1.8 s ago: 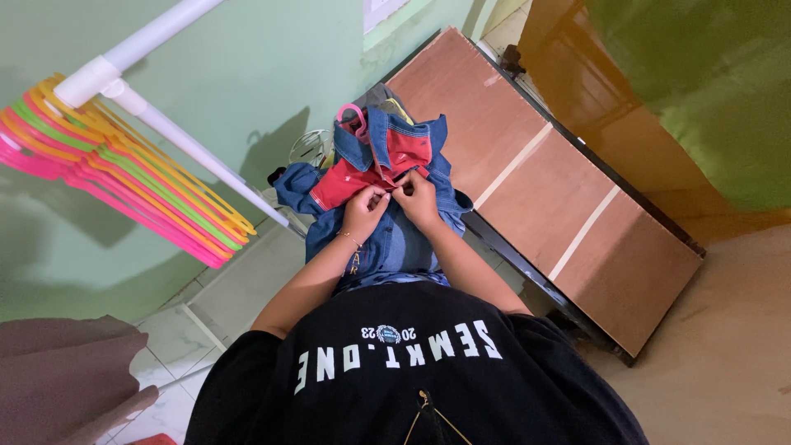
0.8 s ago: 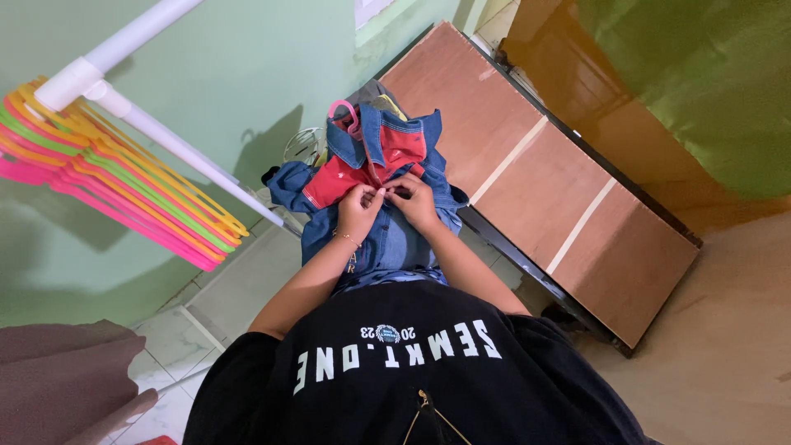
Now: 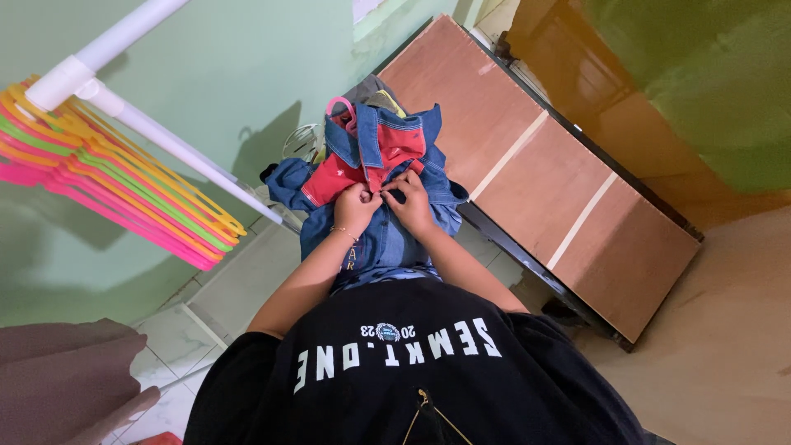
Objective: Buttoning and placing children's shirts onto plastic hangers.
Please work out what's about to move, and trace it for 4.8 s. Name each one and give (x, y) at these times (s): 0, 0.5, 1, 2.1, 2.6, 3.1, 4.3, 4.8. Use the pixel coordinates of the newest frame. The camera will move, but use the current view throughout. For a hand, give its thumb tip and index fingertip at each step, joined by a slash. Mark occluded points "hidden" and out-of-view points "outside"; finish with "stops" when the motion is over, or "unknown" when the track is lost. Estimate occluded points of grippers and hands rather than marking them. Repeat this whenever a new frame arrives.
blue and red denim child's shirt with pink hanger: (374, 187) (372, 187) (368, 187) (367, 187) (368, 182) (363, 183) (319, 163) (316, 164)
left hand: (380, 194)/(373, 195) (379, 193)/(376, 194) (370, 194)/(368, 191) (372, 190)/(368, 190) (376, 185)/(369, 187) (370, 191)/(364, 194) (303, 135)/(305, 133) (336, 172)/(316, 161)
right hand: (383, 194)/(386, 187) (383, 193)/(385, 187) (378, 192)/(381, 186) (374, 193)/(378, 186) (379, 190)/(380, 183) (373, 191)/(377, 184) (337, 139)/(346, 134) (335, 159)/(337, 158)

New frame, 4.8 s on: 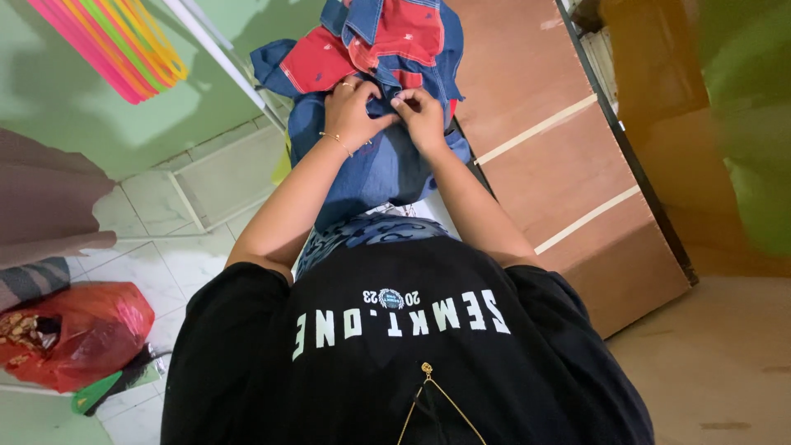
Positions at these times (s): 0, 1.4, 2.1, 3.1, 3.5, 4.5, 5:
left hand: (394, 116)/(376, 96) (381, 61)/(379, 53) (382, 60)/(383, 52) (384, 68)/(380, 63) (388, 89)/(380, 86) (379, 108)/(373, 94) (389, 119)/(382, 111)

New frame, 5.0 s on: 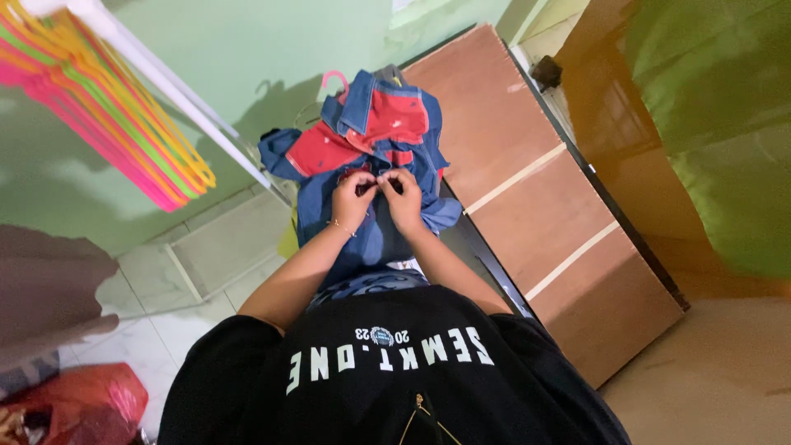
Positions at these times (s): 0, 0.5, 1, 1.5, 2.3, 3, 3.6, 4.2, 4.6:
blue and red denim child's shirt with pink hanger: (367, 171) (360, 166) stops
left hand: (378, 184)/(372, 178) (372, 179)/(369, 177) (368, 175)/(366, 172) (367, 173)/(367, 170) (373, 177)/(368, 170) (367, 176)/(360, 174) (367, 180)/(360, 174) stops

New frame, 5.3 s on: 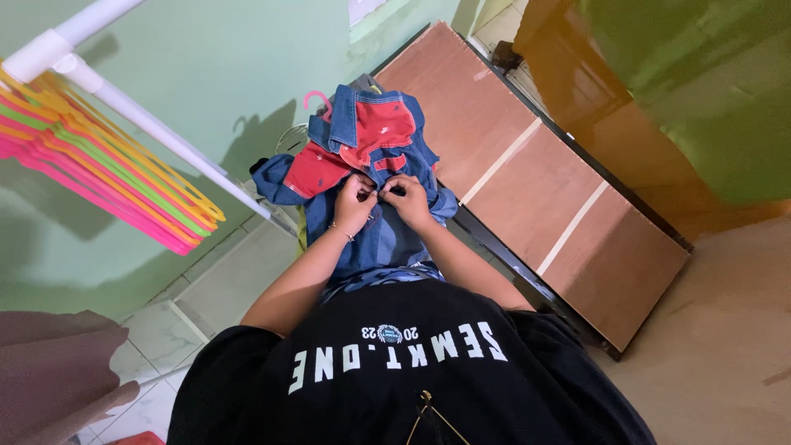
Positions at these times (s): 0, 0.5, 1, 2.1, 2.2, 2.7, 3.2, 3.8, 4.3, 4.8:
blue and red denim child's shirt with pink hanger: (366, 177) (367, 174) (366, 164) (357, 150) (356, 149) (356, 152) stops
left hand: (377, 192)/(370, 183) (378, 181)/(373, 172) (369, 80)/(363, 69) (382, 138)/(355, 132) (376, 138)/(356, 136) (366, 159)/(361, 151) (358, 152)/(360, 143) (378, 162)/(372, 155) (377, 163)/(369, 157) (376, 169)/(371, 169)
right hand: (380, 194)/(384, 191) (383, 196)/(389, 183) (409, 139)/(413, 135) (392, 139)/(397, 136) (392, 138)/(398, 135) (409, 131)/(412, 132) (398, 139)/(397, 140) (392, 148)/(392, 148) (385, 157)/(390, 155) (383, 164)/(388, 159)

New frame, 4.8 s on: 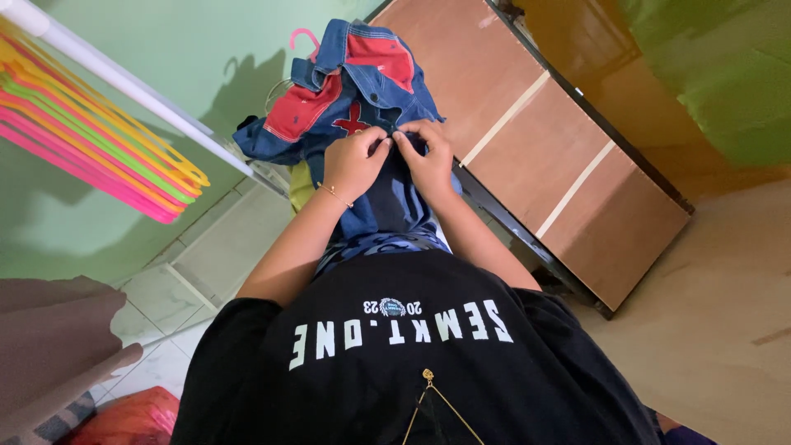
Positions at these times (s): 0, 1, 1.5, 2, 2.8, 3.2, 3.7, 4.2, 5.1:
blue and red denim child's shirt with pink hanger: (363, 126) (364, 130) (366, 133) (367, 132) (366, 132) (366, 132) (368, 126) (384, 116) (366, 122)
left hand: (390, 141)/(384, 142) (384, 158)/(382, 159) (391, 166)/(378, 166) (385, 168)/(375, 169) (386, 167)/(378, 169) (385, 159)/(378, 159) (377, 92)/(374, 90) (398, 20)/(399, 15) (394, 112)/(379, 59)
right hand: (397, 136)/(402, 131) (394, 162)/(395, 154) (395, 165)/(395, 156) (394, 165)/(395, 157) (393, 166)/(397, 163) (393, 163)/(397, 153) (399, 141)/(410, 133) (432, 93)/(436, 87) (412, 111)/(419, 104)

